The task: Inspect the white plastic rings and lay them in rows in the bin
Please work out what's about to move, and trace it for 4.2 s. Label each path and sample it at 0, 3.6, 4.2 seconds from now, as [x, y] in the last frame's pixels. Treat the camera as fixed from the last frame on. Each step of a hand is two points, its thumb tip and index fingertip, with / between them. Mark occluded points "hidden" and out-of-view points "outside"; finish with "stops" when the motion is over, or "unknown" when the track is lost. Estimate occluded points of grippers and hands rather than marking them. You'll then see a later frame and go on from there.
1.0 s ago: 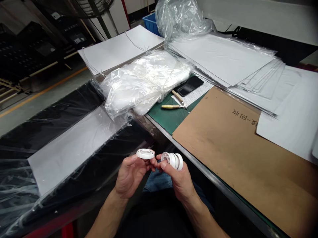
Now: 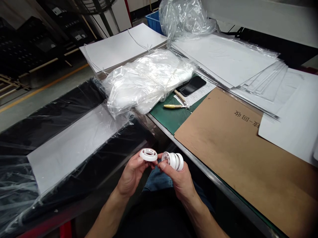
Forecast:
white plastic ring: hidden [149, 166] [162, 157]
stack of white plastic rings: [173, 161] [160, 166] [180, 161]
left hand: [146, 156]/[155, 156] [124, 163]/[126, 144] [166, 166]/[165, 149]
right hand: [160, 163]/[158, 161] [146, 175]/[148, 169] [162, 168]/[161, 160]

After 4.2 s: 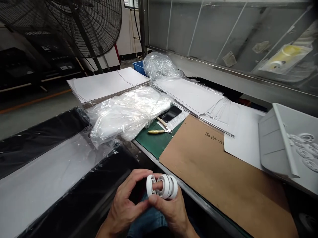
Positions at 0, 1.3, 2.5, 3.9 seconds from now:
white plastic ring: [151, 186] [149, 189] [147, 195] [147, 196]
stack of white plastic rings: [167, 186] [163, 192] [169, 188] [166, 186]
left hand: [154, 196]/[153, 176] [152, 200]/[151, 183] [147, 202]/[145, 184] [149, 207]/[147, 190]
right hand: [151, 197]/[150, 190] [154, 188]/[153, 192] [154, 199]/[152, 193] [155, 189]/[153, 191]

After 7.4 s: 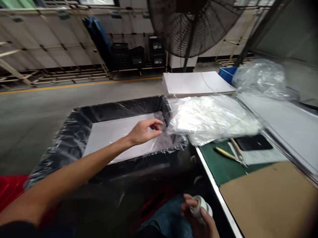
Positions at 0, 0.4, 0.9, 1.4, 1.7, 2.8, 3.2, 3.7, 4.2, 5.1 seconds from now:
white plastic ring: hidden [202, 209] [201, 200] [202, 205] [202, 202] [202, 199] [201, 199] [205, 210] [201, 206] [198, 204]
stack of white plastic rings: [201, 208] [214, 219] [227, 219] [220, 214] [221, 215] [226, 218] [226, 219] [225, 218] [229, 221] [232, 226]
left hand: [162, 134]/[163, 128] [195, 221]/[204, 196] [192, 202]/[205, 192] [195, 208]/[206, 196] [198, 210]/[203, 193] [205, 211]/[199, 195] [206, 210]/[199, 196] [199, 216]/[209, 200] [194, 213]/[208, 199] [194, 215]/[204, 196]
right hand: [202, 205]/[189, 202] [198, 217]/[190, 207] [205, 208]/[202, 201] [204, 202]/[198, 202] [206, 203]/[201, 212] [213, 206]/[205, 213] [211, 206]/[205, 213] [211, 206]/[205, 208] [212, 208]/[206, 210] [214, 217]/[208, 215]

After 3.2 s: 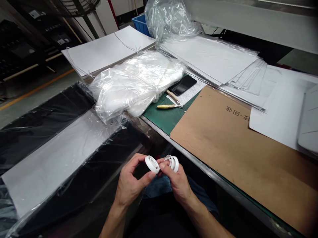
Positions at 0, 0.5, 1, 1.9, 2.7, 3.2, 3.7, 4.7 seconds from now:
white plastic ring: [152, 165] [156, 170] [152, 171] [150, 170] [154, 170] [151, 169] [148, 169] [96, 134]
stack of white plastic rings: [172, 163] [173, 163] [174, 163] [174, 166] [170, 164] [171, 168] [172, 166] [167, 171]
left hand: [155, 171]/[151, 163] [156, 178]/[154, 161] [153, 178]/[153, 162] [152, 180]/[152, 161] [152, 179]/[153, 161] [150, 180]/[153, 161] [150, 179]/[150, 162] [98, 140]/[96, 133]
right hand: [159, 164]/[158, 173] [159, 164]/[157, 169] [160, 165]/[157, 170] [160, 172]/[156, 174] [158, 166]/[156, 175] [155, 174]/[152, 172] [156, 170]/[153, 170] [155, 174]/[154, 175]

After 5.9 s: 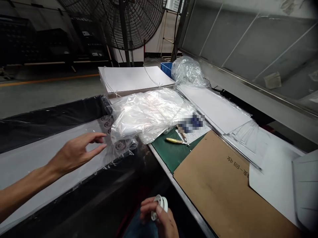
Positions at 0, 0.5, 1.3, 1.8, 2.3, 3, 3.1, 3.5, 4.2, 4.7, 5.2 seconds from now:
white plastic ring: hidden hidden [161, 210] [161, 214] [161, 216] [160, 214] [159, 217] [162, 219] [161, 220] [157, 212] [155, 210]
stack of white plastic rings: [160, 207] [167, 209] [178, 214] [177, 213] [178, 215] [177, 212] [176, 214] [178, 216] [178, 214] [178, 217] [183, 217]

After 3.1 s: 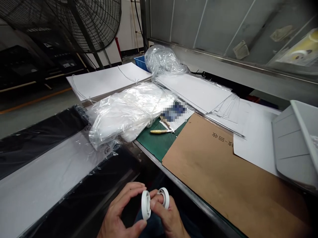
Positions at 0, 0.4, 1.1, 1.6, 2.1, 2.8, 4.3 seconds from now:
left hand: [147, 222]/[145, 192] [149, 222]/[148, 194] [146, 220]/[150, 194] [146, 212]/[144, 194] [144, 210]/[145, 197] [143, 207]/[141, 193] [139, 215]/[139, 194]
right hand: [150, 200]/[147, 214] [151, 201]/[150, 218] [151, 200]/[152, 218] [151, 204]/[149, 219] [154, 202]/[151, 214] [153, 206]/[150, 209] [152, 204]/[146, 208]

